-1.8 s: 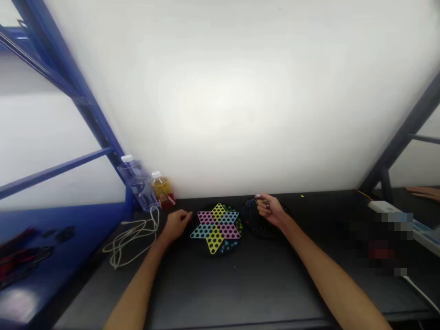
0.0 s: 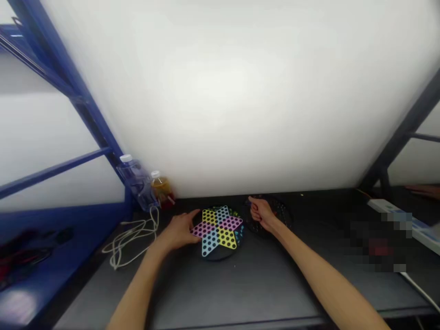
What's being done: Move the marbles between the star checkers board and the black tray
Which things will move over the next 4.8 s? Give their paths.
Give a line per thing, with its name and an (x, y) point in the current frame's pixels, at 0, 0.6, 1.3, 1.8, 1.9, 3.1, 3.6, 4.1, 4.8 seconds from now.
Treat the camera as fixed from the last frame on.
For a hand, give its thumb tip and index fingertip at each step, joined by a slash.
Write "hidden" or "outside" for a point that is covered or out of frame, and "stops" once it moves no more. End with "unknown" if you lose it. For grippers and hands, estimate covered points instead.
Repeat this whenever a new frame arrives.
left hand: (199, 238)/(201, 211) (220, 244)/(220, 221) (181, 200)/(184, 204) (185, 204)/(187, 209) (185, 204)/(188, 209) (194, 208)/(195, 213) stops
right hand: (250, 197)/(258, 209) (250, 197)/(258, 208) (234, 195)/(240, 206) (235, 195)/(237, 206) (235, 195)/(236, 206) (252, 206)/(252, 207) (249, 222)/(247, 221) unknown

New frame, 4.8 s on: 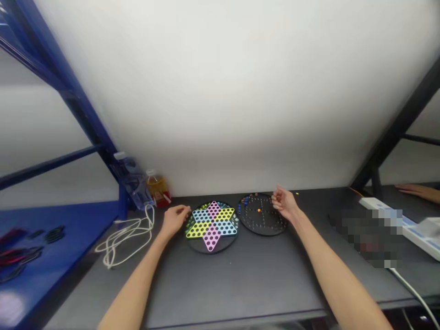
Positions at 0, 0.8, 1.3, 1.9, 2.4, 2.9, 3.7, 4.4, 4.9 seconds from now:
handful of orange marbles: (277, 201) (265, 192) hidden hidden hidden hidden (257, 194) hidden hidden
right hand: (276, 188)/(276, 196) (261, 184)/(261, 191) (250, 196)/(254, 196) (245, 192)/(250, 198) (242, 202)/(243, 200) (245, 186)/(251, 194) (256, 182)/(254, 188) (221, 208)/(231, 222) (213, 215)/(219, 231)

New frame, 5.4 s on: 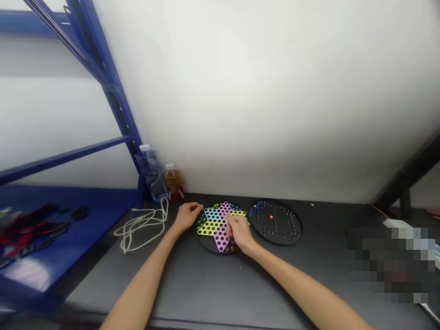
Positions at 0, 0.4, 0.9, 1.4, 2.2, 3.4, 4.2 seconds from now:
handful of orange marbles: (232, 246) (240, 241) stops
left hand: (203, 207)/(203, 212) (203, 208)/(203, 211) (203, 209)/(203, 207) (198, 214)/(204, 202) (213, 230)/(216, 215) (221, 229)/(225, 216) (225, 230)/(217, 219)
right hand: (227, 214)/(230, 233) (241, 208)/(242, 225) (271, 212)/(270, 212) stops

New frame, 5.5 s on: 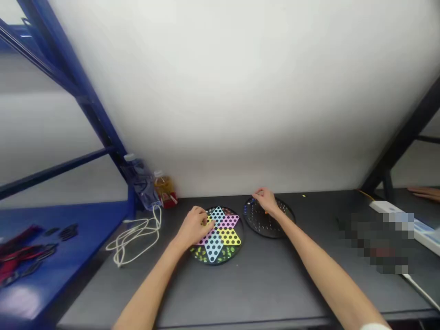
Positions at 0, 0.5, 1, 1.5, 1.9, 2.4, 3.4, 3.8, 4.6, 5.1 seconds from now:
handful of blue marbles: (252, 202) (252, 202) (252, 202) (254, 201) (256, 200) (258, 200) (272, 192) (271, 194) (268, 198) (240, 217)
left hand: (214, 221)/(206, 227) (206, 212)/(203, 220) (203, 212)/(201, 221) (205, 213)/(202, 221) (204, 213)/(202, 221) (205, 213)/(201, 222) stops

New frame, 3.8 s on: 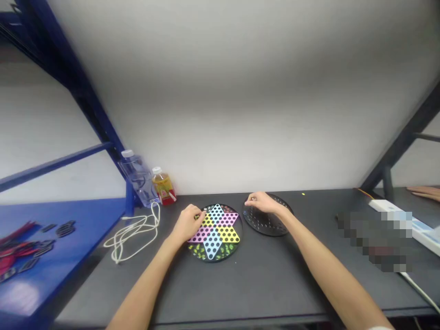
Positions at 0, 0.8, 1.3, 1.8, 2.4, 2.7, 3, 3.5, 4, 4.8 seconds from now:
handful of blue marbles: (270, 192) (268, 196) (240, 214) (239, 222) (237, 226) stops
right hand: (247, 204)/(251, 206) (265, 185)/(269, 192) (235, 198)/(240, 210) (236, 200)/(239, 211) (229, 217)/(231, 217) (233, 232)/(230, 234) (240, 224)/(238, 220) (274, 212)/(272, 208) (268, 211)/(266, 211) (216, 226)/(215, 229)

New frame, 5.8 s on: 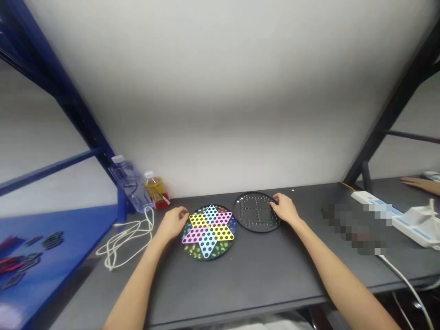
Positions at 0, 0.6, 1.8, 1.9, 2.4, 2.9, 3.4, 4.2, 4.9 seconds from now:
round black tray lid with printed top: (257, 212) (256, 204) (228, 224) (231, 224) (234, 227) stops
left hand: (189, 214)/(189, 213) (191, 215)/(193, 217) (208, 220)/(206, 219) (210, 220)/(208, 219) (213, 215)/(216, 212) (198, 204)/(197, 201) (200, 206)/(199, 202) (201, 206)/(200, 202) (201, 206)/(198, 194)
right hand: (273, 203)/(274, 199) (276, 193)/(277, 184) (247, 214)/(245, 206) (250, 212)/(249, 206) (254, 208)/(260, 218) (260, 202)/(262, 194) stops

